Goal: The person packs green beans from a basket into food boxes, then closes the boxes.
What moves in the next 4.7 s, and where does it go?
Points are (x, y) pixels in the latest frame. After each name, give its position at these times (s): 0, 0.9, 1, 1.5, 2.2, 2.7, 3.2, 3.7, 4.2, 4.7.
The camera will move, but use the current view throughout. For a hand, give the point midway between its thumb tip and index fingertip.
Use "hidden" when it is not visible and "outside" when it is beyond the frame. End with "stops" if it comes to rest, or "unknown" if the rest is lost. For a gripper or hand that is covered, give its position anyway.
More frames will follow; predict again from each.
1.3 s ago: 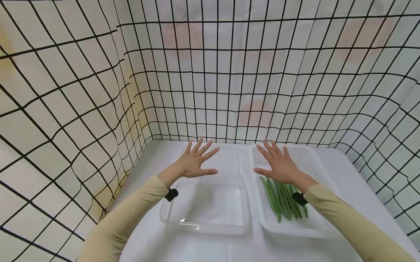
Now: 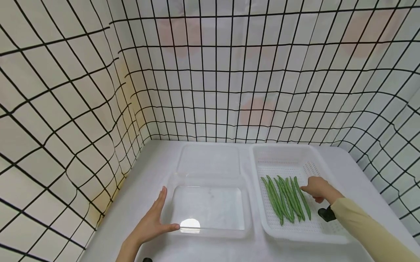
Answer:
green bean: (303, 197) (303, 194) (303, 194) (277, 174) (199, 182) (187, 195) (186, 202) (179, 206) stops
right hand: (308, 190) (306, 198) (306, 196) (279, 178) (202, 186) (189, 201) (189, 205) (206, 187) (261, 169) (295, 189)

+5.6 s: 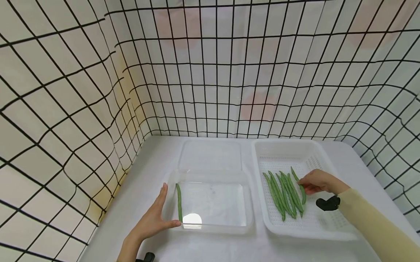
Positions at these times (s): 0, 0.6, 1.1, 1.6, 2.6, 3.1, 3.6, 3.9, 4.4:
green bean: (301, 185) (272, 169) (226, 171) (204, 187) (187, 202) stops
right hand: (300, 185) (272, 170) (228, 171) (205, 186) (196, 198) (215, 185) (270, 173) (295, 180) (299, 190)

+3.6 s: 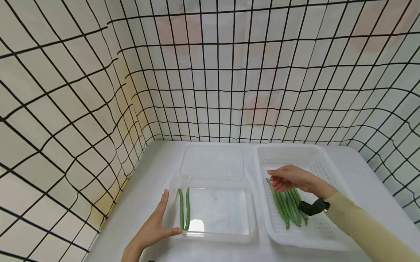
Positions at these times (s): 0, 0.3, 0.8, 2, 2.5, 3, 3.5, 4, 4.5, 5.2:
green bean: (300, 199) (300, 199) (300, 199) (302, 202) (299, 191) (269, 181) (226, 189) (203, 205) (191, 209) (191, 209)
right hand: (272, 178) (299, 185) (303, 196) (305, 202) (298, 192) (269, 180) (229, 188) (206, 205) (210, 200) (250, 172)

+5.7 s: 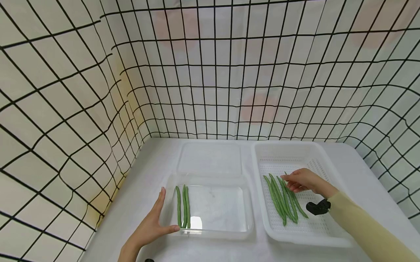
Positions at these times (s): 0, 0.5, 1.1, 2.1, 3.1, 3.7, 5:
green bean: (295, 197) (295, 197) (293, 196) (267, 180) (212, 192) (205, 199) (206, 207)
right hand: (286, 181) (294, 194) (293, 194) (268, 177) (214, 189) (208, 198) (238, 180)

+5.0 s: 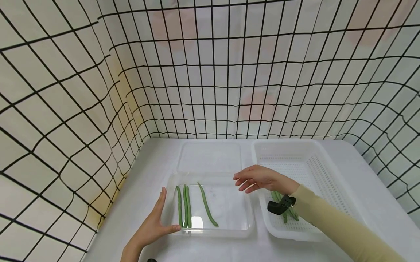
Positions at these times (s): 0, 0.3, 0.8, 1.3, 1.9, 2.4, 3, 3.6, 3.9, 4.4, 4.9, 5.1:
green bean: (290, 195) (290, 195) (290, 195) (290, 195) (290, 192) (276, 180) (250, 177) (223, 187) (216, 193) (214, 201) (219, 208) (219, 208)
right hand: (238, 178) (261, 173) (288, 187) (293, 194) (292, 190) (279, 180) (253, 173) (226, 183) (220, 189) (217, 198) stops

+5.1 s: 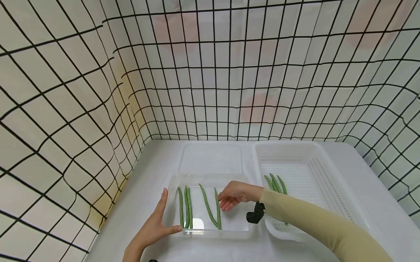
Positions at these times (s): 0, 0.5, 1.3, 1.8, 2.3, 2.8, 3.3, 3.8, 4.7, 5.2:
green bean: (283, 186) (283, 186) (283, 186) (283, 186) (284, 195) (289, 189) (283, 179) (264, 175) (226, 184) (215, 194)
right hand: (221, 200) (234, 180) (286, 187) (286, 192) (287, 193) (291, 186) (286, 175) (267, 168) (224, 179) (213, 188)

